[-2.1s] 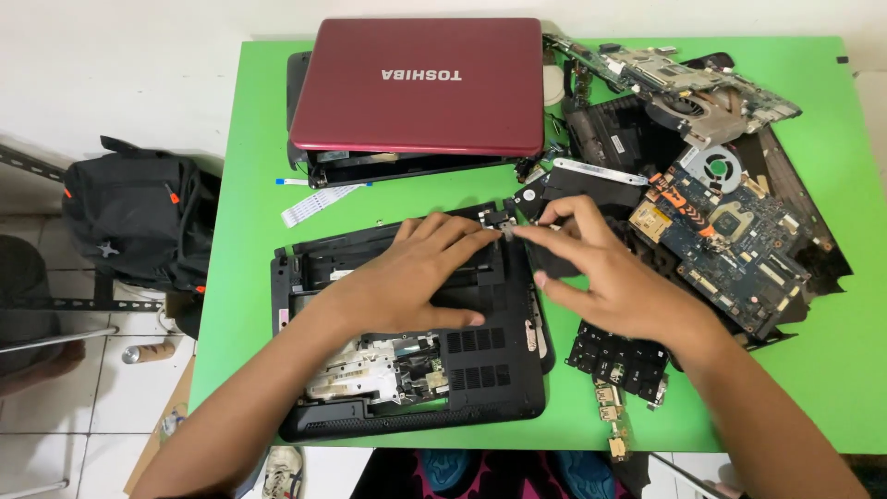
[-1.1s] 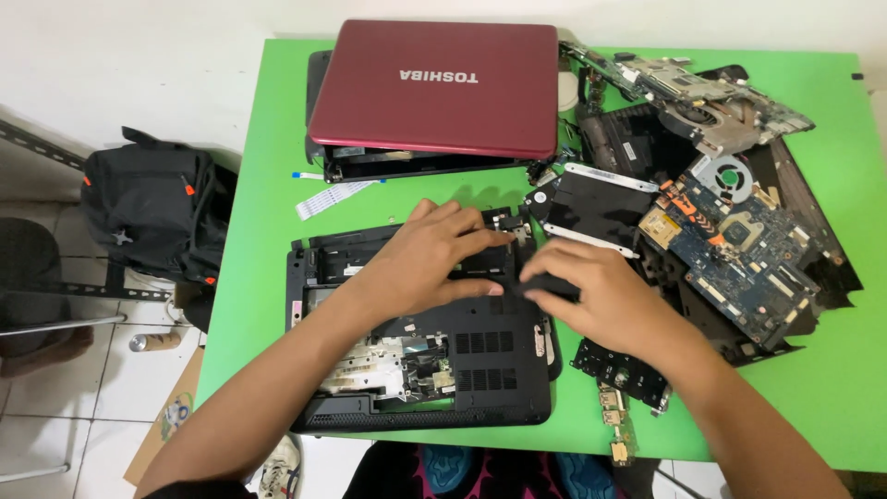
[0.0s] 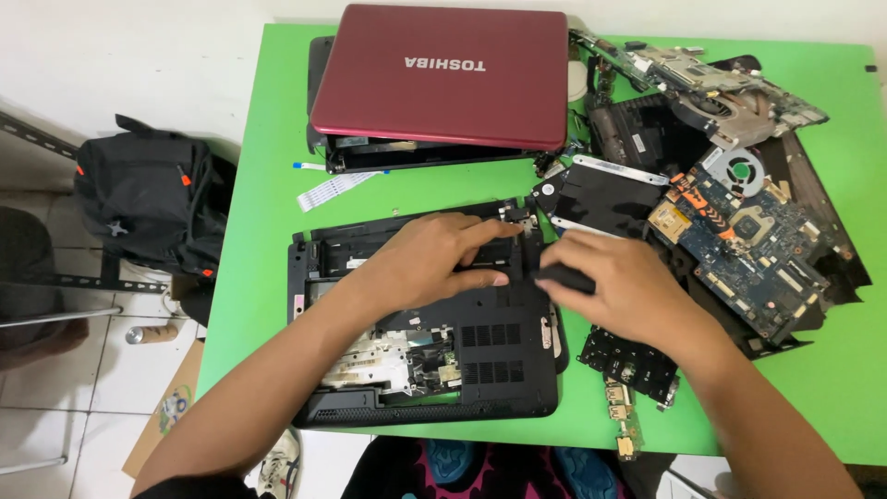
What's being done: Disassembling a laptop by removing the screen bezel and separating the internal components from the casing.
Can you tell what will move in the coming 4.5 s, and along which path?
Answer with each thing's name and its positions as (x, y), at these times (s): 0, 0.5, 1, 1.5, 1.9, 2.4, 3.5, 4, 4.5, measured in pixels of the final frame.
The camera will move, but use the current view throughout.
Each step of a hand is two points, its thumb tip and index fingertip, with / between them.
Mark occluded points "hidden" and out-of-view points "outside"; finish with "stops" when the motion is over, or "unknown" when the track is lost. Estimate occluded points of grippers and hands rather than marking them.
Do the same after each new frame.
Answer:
small black wiping pad: (565, 280) (562, 307) (564, 297) (572, 324) (556, 307) (564, 304) (578, 307) (573, 340) (569, 341)
right hand: (546, 285)/(541, 269) (547, 314)/(538, 306) (550, 305)/(546, 292) (557, 330)/(548, 316) (554, 315)/(548, 295) (548, 303)/(540, 293) (567, 315)/(543, 305) (557, 346)/(535, 343) (549, 349)/(530, 335)

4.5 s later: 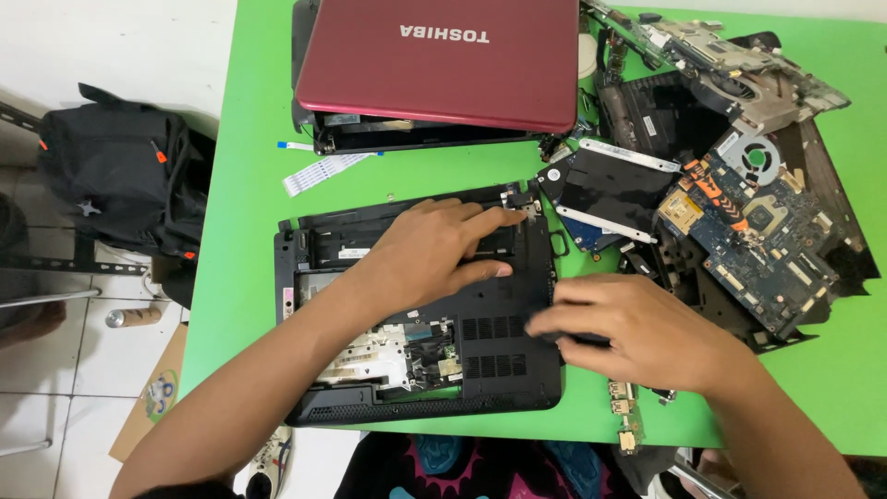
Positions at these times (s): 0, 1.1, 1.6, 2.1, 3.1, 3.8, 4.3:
small black wiping pad: (575, 337) (547, 387) (530, 391) (504, 385) (471, 402) (556, 239) (552, 254)
right hand: (554, 345)/(534, 331) (537, 395)/(509, 384) (517, 397)/(494, 385) (491, 384)/(475, 371) (464, 408)/(451, 394) (550, 234)/(538, 221) (539, 251)/(539, 238)

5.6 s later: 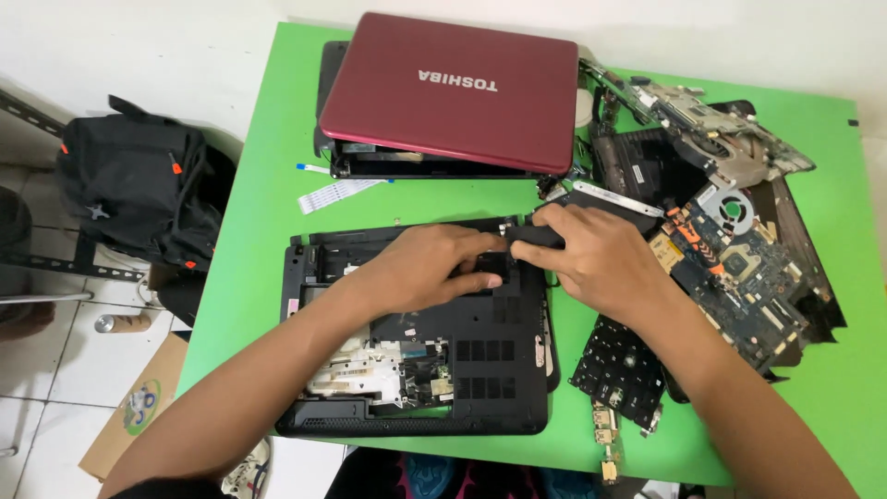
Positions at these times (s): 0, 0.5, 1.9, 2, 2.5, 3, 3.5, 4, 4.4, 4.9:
black laptop bottom casing: (413, 330) (413, 330) (413, 330) (413, 330) (413, 330) (413, 330) (417, 334) (425, 327) (480, 336) (501, 335)
small black wiping pad: (536, 237) (539, 259) (469, 343) (468, 341) (504, 315) (505, 304) (496, 305) (529, 289) (659, 290) (555, 279)
left hand: (496, 281)/(503, 252) (496, 282)/(503, 253) (489, 271)/(512, 244) (489, 271)/(512, 244) (483, 274)/(507, 248) (475, 287)/(491, 258) (423, 349)/(423, 268) (414, 352)/(418, 248) (483, 350)/(477, 242) (456, 283)/(459, 250)
right hand: (565, 241)/(527, 251) (560, 267)/(528, 254) (478, 369)/(449, 345) (480, 361)/(447, 353) (497, 329)/(480, 322) (518, 326)/(491, 314) (491, 326)/(484, 284) (523, 280)/(510, 259) (653, 239)/(633, 286) (551, 284)/(507, 260)

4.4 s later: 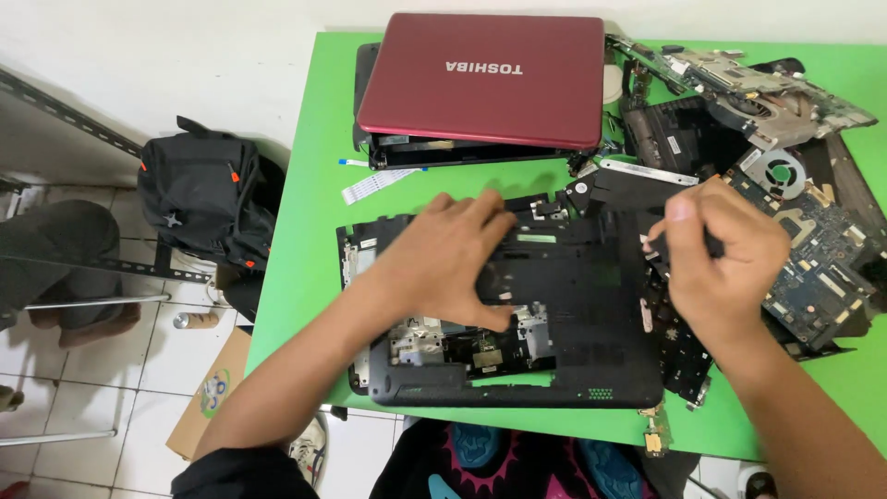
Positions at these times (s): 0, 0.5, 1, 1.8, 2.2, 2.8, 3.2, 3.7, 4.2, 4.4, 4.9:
black laptop bottom casing: (513, 305) (534, 305) (517, 306) (518, 302) (519, 303) (519, 303) (516, 303) (517, 302) (519, 292) (518, 281) (526, 287)
small black wiping pad: (689, 247) (585, 246) (497, 282) (491, 292) (495, 285) (495, 292) (544, 266) (574, 244) (575, 262) (564, 256) (557, 254)
left hand: (516, 319)/(507, 217) (488, 257)/(490, 226) (489, 247)/(494, 236) (487, 246)/(492, 235) (487, 246)/(492, 235) (486, 243)/(489, 237) (487, 244)/(489, 237) (476, 321)/(494, 263) (485, 301)/(508, 250) (478, 291)/(504, 242) (488, 289)/(490, 285)
right hand: (679, 195)/(663, 246) (580, 251)/(537, 231) (495, 285)/(485, 269) (487, 302)/(477, 293) (503, 284)/(490, 277) (492, 302)/(482, 294) (526, 259)/(518, 232) (575, 232)/(562, 214) (560, 254)/(555, 230) (551, 255)/(546, 233) (546, 246)/(538, 225)

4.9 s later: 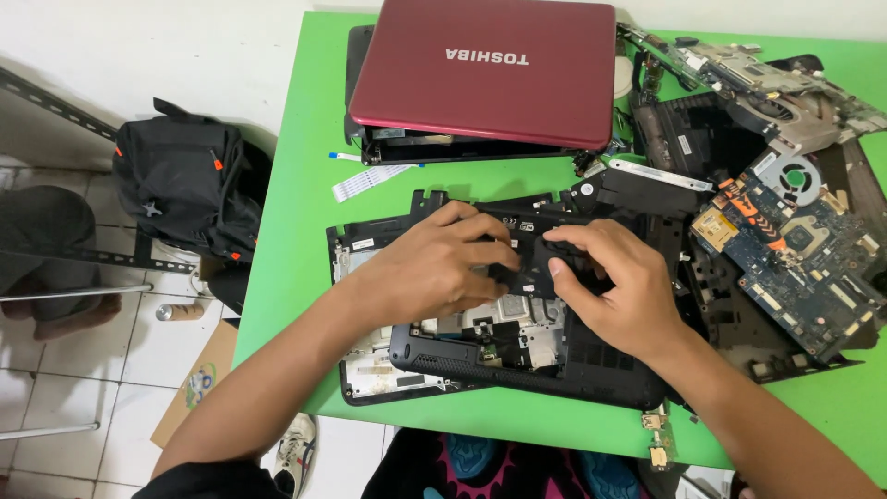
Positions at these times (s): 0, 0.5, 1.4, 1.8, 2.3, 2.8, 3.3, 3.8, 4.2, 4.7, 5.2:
black laptop bottom casing: (534, 298) (535, 297) (536, 301) (535, 301) (534, 300) (531, 300) (531, 298) (526, 300) (530, 309) (529, 311) (517, 305)
small black wiping pad: (568, 265) (573, 266) (553, 266) (555, 265) (554, 263) (568, 244) (570, 244) (578, 250) (574, 264) (549, 283) (578, 271)
left hand: (493, 299)/(496, 296) (500, 262)/(500, 237) (500, 297)/(503, 240) (488, 298)/(503, 248) (495, 292)/(507, 243) (465, 251)/(496, 234) (481, 254)/(491, 239) (495, 242)/(491, 241) (486, 241)/(487, 237) (487, 249)/(489, 246) (468, 246)/(478, 244)
right hand: (557, 256)/(549, 233) (568, 246)/(548, 242) (544, 268)/(533, 243) (546, 267)/(537, 242) (546, 267)/(534, 243) (564, 244)/(558, 214) (587, 232)/(568, 218) (596, 234)/(574, 225) (557, 251)/(546, 236) (530, 282)/(525, 262) (558, 266)/(551, 250)

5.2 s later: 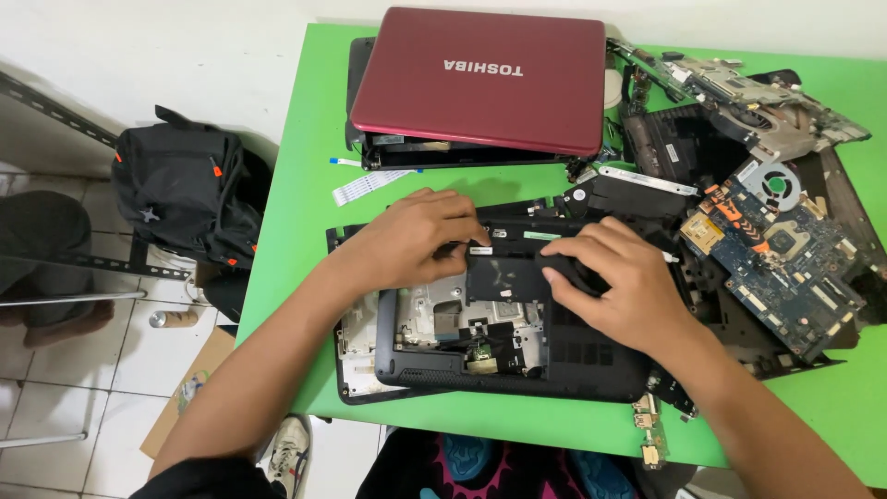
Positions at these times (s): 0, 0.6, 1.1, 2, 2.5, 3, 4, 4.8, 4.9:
black laptop bottom casing: (511, 305) (499, 285) (499, 269) (497, 250) (497, 251) stops
small black wiping pad: (570, 272) (556, 283) (557, 317) (568, 328) (561, 331) (557, 328) (549, 332) (481, 337) (473, 339)
left hand: (464, 247)/(474, 245) (452, 240)/(452, 233) (452, 222)/(484, 210) (446, 209)/(475, 198) (445, 211)/(475, 199) (472, 234)/(477, 206) (488, 248)/(482, 204) stops
right hand: (550, 267)/(544, 251) (535, 277)/(529, 262) (534, 312)/(527, 306) (547, 339)/(547, 326) (537, 343)/(541, 329) (538, 334)/(533, 324) (526, 337)/(525, 325) (463, 336)/(463, 326) (454, 337)/(457, 328)

